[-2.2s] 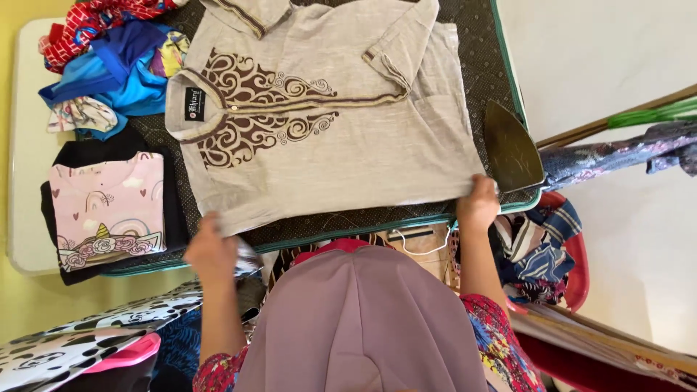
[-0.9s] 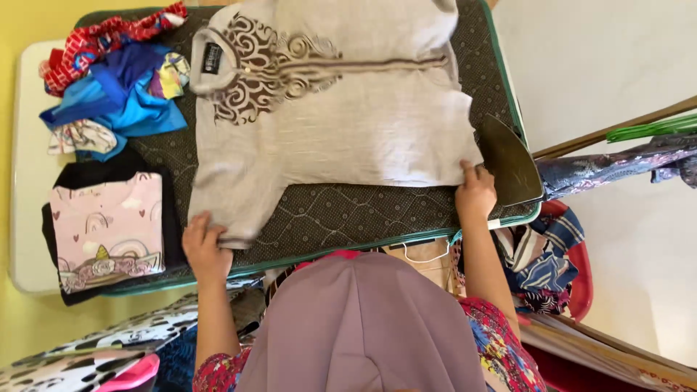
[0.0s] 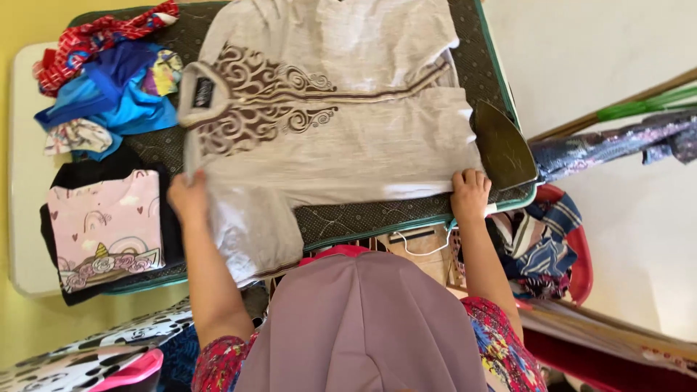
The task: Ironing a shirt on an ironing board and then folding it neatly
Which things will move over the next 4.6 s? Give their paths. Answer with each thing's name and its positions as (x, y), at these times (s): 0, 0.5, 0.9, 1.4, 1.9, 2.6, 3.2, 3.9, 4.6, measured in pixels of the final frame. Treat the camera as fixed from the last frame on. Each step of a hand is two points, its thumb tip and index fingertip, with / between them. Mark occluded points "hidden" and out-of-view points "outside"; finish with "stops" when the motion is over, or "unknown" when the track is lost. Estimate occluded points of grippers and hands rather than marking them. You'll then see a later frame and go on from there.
beige shirt with brown embroidery: (332, 102) (322, 118) (323, 124) stops
left hand: (203, 171)/(192, 177) (171, 196)/(184, 207) (233, 197)/(222, 194) (258, 181)/(245, 162) (242, 259)/(186, 275) (250, 260)/(233, 253) (304, 226)/(299, 214) (241, 187)/(215, 172) (303, 160)/(289, 143)
right hand: (462, 184)/(457, 180) (458, 183)/(466, 175) (414, 167)/(418, 164) (392, 161)/(397, 139) (438, 189)/(449, 173) (418, 216)/(422, 192) (417, 191)/(415, 177) (442, 154)/(445, 145) (343, 163)/(343, 163)

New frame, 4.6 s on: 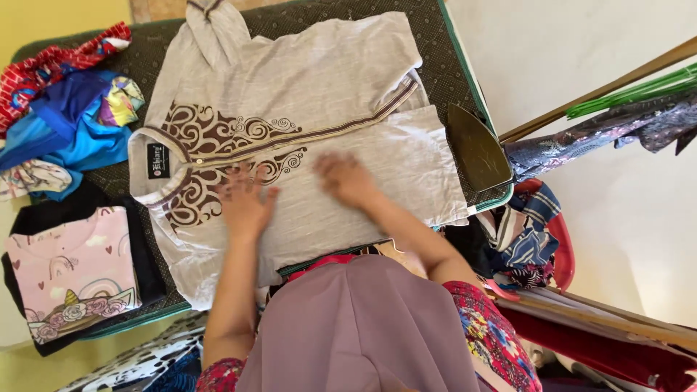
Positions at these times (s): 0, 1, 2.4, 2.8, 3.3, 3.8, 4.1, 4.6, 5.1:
left hand: (279, 185)/(264, 167) (250, 188)/(223, 167) (182, 234)/(165, 237) (222, 218)/(187, 209) (141, 204)/(134, 183) (144, 201)/(137, 183) (159, 216)/(132, 218) (247, 218)/(233, 201) (222, 215)/(186, 198)
right hand: (321, 181)/(322, 180) (390, 133)/(375, 127) (391, 145)/(402, 125) (333, 202)/(328, 185) (364, 184)/(360, 163) (365, 183)/(361, 163) (366, 184)/(363, 162) (290, 219)/(281, 200) (509, 143)/(517, 135)

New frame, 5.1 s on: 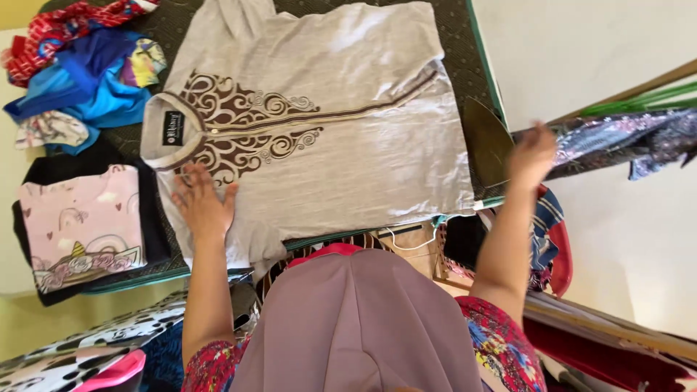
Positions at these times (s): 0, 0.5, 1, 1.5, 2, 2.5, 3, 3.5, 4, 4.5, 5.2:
clothes iron: (488, 146) (489, 150) (394, 179) (224, 208) (211, 215) (196, 183) (188, 184) (199, 204) (205, 211) (192, 182) (251, 171)
left hand: (236, 187)/(202, 167) (215, 203)/(174, 202) (206, 231)/(166, 223) (215, 240)/(166, 233) (220, 242)/(159, 237) (229, 245)/(165, 236) (228, 243)/(162, 240) (229, 243)/(165, 239) (229, 243)/(163, 240) (230, 244)/(165, 241) (227, 240)/(168, 235)
right hand: (524, 142)/(532, 135) (511, 151)/(512, 149) (403, 163)/(416, 149) (229, 193)/(220, 190) (212, 202)/(202, 201) (195, 171)/(187, 169) (186, 173)/(180, 172) (200, 192)/(188, 192) (208, 195)/(198, 195) (194, 173)/(188, 170) (257, 159)/(250, 156)

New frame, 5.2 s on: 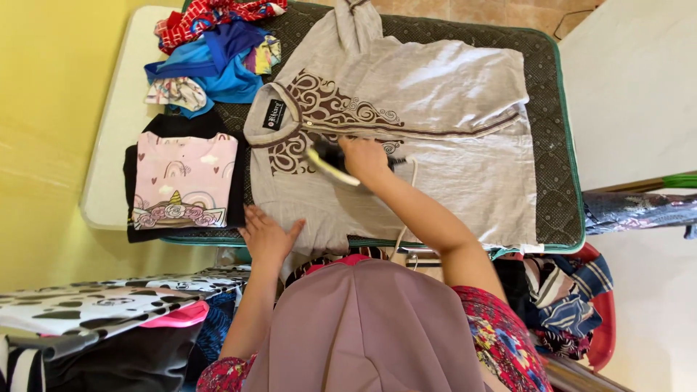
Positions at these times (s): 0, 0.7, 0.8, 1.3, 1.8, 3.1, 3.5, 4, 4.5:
clothes iron: (347, 162) (357, 156) (363, 171) (456, 225) (500, 232) (456, 230) (397, 232) (503, 236) (382, 217)
left hand: (303, 221)/(254, 205) (305, 165)/(291, 149) (305, 166)/(291, 149) (327, 187)/(321, 167) (360, 236)/(359, 228) (324, 199)/(296, 175) (324, 200)/(296, 175) (323, 199)/(295, 173) (307, 193)/(288, 174)
right hand: (350, 154)/(344, 151) (366, 151)/(362, 145) (370, 165)/(364, 159) (468, 227)/(462, 210) (510, 234)/(508, 221) (464, 232)/(459, 218) (410, 231)/(401, 218) (514, 239)/(515, 223) (389, 210)/(383, 201)

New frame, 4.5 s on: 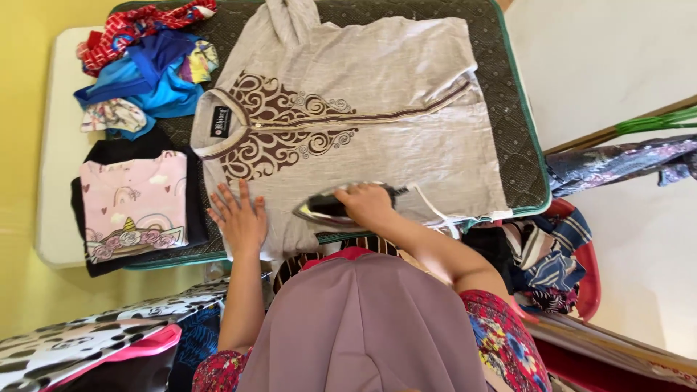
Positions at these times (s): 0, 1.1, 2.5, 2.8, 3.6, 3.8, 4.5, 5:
clothes iron: (342, 209) (307, 166) (455, 146) (484, 142) (290, 156) (308, 147) (482, 155) (447, 185)
left hand: (262, 197)/(241, 181) (245, 161)/(231, 148) (252, 161)/(231, 150) (253, 161)/(231, 150) (230, 168)/(216, 152) (252, 161)/(228, 152) (252, 160)/(228, 152) (259, 171)/(227, 159)
right hand: (348, 201)/(340, 193) (295, 154)/(305, 146) (461, 129)/(469, 127) (488, 123)/(498, 124) (272, 149)/(283, 142) (291, 139)/(304, 136) (485, 137)/(500, 143) (438, 186)/(451, 184)

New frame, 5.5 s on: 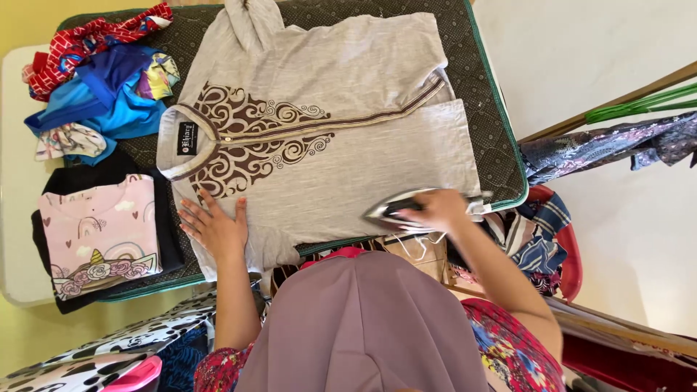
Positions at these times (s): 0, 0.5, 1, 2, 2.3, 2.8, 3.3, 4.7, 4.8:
clothes iron: (409, 211) (434, 212) (328, 232) (352, 225) (356, 225) (460, 208) (335, 229) (282, 178) (279, 173)
left hand: (244, 200)/(201, 192) (241, 203)/(204, 193) (240, 203)/(204, 193) (238, 204)/(204, 195) (237, 204)/(203, 195) (238, 204)/(203, 195) (237, 203)/(203, 195) (229, 206)/(201, 195) (231, 206)/(202, 195)
right hand: (400, 218)/(419, 212) (425, 210)/(446, 209) (312, 240)/(333, 228) (340, 232)/(360, 222) (341, 228)/(363, 220) (455, 197)/(476, 199) (321, 236)/(341, 222) (274, 174)/(287, 164) (272, 168)/(285, 157)

